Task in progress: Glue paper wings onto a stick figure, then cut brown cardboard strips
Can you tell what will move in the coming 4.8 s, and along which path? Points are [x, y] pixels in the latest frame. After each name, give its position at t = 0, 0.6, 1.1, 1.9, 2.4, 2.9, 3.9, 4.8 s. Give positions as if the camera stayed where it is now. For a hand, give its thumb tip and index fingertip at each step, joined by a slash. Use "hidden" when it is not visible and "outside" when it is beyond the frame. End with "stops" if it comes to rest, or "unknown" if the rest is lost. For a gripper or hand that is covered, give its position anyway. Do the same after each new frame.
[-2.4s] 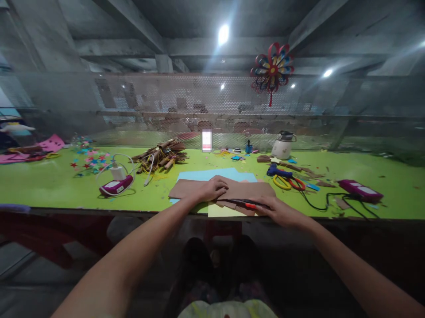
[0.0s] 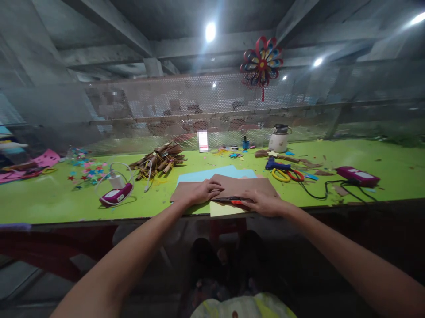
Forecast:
red-handled scissors: [235, 201] [231, 200] [227, 203] [221, 205] [218, 204] [214, 204] [208, 207] [202, 207]
left hand: [220, 193]/[224, 190] [208, 193]/[212, 193] [206, 194]/[213, 193] [203, 197]/[206, 196] [198, 197]/[202, 195] [199, 196]/[202, 195] [192, 198]/[195, 194] [178, 203]/[183, 199]
right hand: [239, 203]/[230, 199] [239, 203]/[231, 199] [234, 205]/[226, 201] [228, 205]/[221, 202] [224, 206]/[216, 201] [220, 207]/[216, 205] [213, 209]/[211, 208] [207, 209]/[207, 210]

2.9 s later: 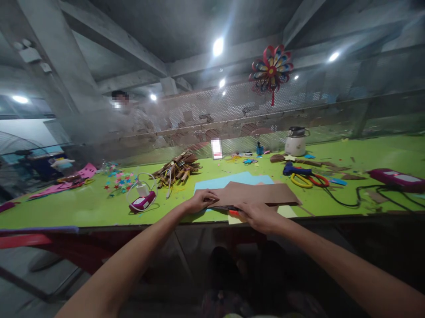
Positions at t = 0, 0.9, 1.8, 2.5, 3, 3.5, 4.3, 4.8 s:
red-handled scissors: [232, 210] [227, 213] [220, 213] [223, 213] [245, 199] [261, 188] [295, 191] [315, 191]
long brown cardboard strip: [248, 195] [248, 197] [245, 197] [246, 198] [234, 191] [231, 180] hidden hidden
left hand: [216, 202]/[220, 201] [210, 203]/[213, 200] [197, 208]/[202, 205] [196, 207]/[202, 205] [192, 192]/[195, 194] [201, 175]/[202, 175] unknown
right hand: [239, 213]/[234, 211] [231, 215]/[230, 214] [226, 215]/[226, 216] [228, 216]/[227, 213] [249, 199]/[243, 199] [268, 190]/[261, 189] [306, 195]/[296, 190] [328, 201]/[312, 197]

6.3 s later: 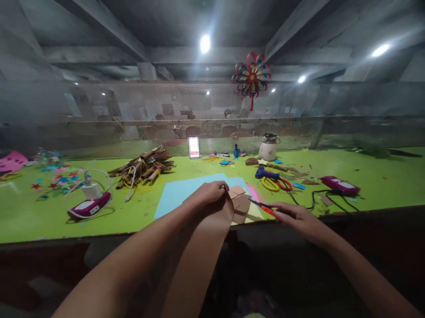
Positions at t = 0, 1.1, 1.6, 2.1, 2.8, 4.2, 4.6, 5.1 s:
red-handled scissors: [266, 208] [259, 220] [256, 221] [260, 213] [267, 202] [270, 204] [268, 205] [271, 207]
long brown cardboard strip: [203, 252] [198, 259] [189, 221] [194, 208] [185, 206] [185, 206] [188, 204] [189, 204]
left hand: [226, 191]/[230, 190] [182, 258]/[181, 264] [167, 213]/[165, 212] [183, 195]/[185, 194] [230, 197]/[224, 191] [224, 191]/[225, 189] [233, 202]/[243, 200] [234, 203]/[245, 201]
right hand: [275, 212]/[265, 205] [270, 224]/[263, 220] [268, 226]/[260, 222] unknown

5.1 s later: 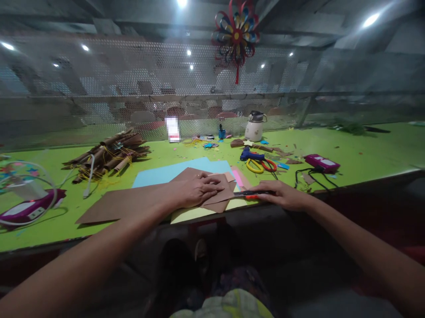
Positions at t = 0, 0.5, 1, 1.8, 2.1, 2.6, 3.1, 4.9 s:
red-handled scissors: [252, 194] [256, 197] [256, 196] [253, 199] [251, 199] [250, 194] [250, 194] [245, 202]
right hand: [259, 196]/[247, 190] [266, 200]/[254, 194] [262, 199]/[251, 193] [261, 203]/[251, 198] [258, 202]/[247, 196] [255, 197]/[245, 192] [257, 198]/[247, 193] [260, 205]/[250, 200]

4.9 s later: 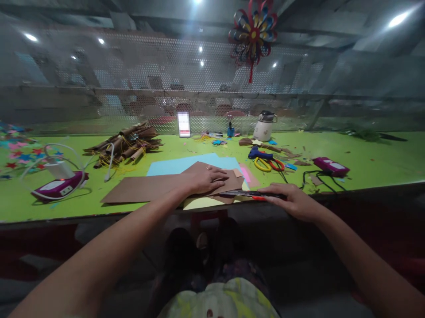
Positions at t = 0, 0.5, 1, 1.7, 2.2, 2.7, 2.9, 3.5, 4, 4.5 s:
red-handled scissors: [254, 195] [275, 163] [245, 151] [249, 162] stops
long brown cardboard strip: [174, 187] [173, 187] [165, 186] [173, 187] [179, 186] [176, 189] [177, 187] [184, 185] [185, 178] [201, 152]
left hand: [226, 183]/[230, 179] [218, 172]/[220, 169] [217, 174]/[218, 175] [207, 170]/[208, 168] [189, 197]/[190, 178] [184, 185]/[186, 178] [183, 185]/[181, 178] [179, 176]/[174, 179] [178, 169]/[178, 168] [152, 163]/[155, 169]
right hand: [268, 198]/[258, 193] [274, 168]/[272, 164] [241, 153]/[240, 153] [221, 185]/[219, 173] [225, 176]/[222, 174] [220, 189]/[216, 173] [220, 185]/[218, 175] [224, 175]/[223, 162] [211, 169]/[215, 169] [218, 154]/[224, 158]

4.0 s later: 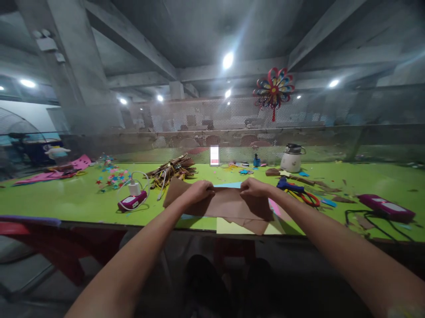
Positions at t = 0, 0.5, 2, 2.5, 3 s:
long brown cardboard strip: [219, 201] [233, 179] [225, 201] [206, 189] [190, 178]
pile of brown cardboard scraps: [247, 220] [247, 220] [247, 220] [247, 220] [237, 207]
left hand: [214, 193]/[214, 191] [197, 186]/[197, 191] [198, 188]/[198, 188] unknown
right hand: [241, 195]/[245, 195] [248, 181]/[254, 186] [254, 192]/[252, 197] [251, 210]/[250, 198] [250, 210]/[249, 198]

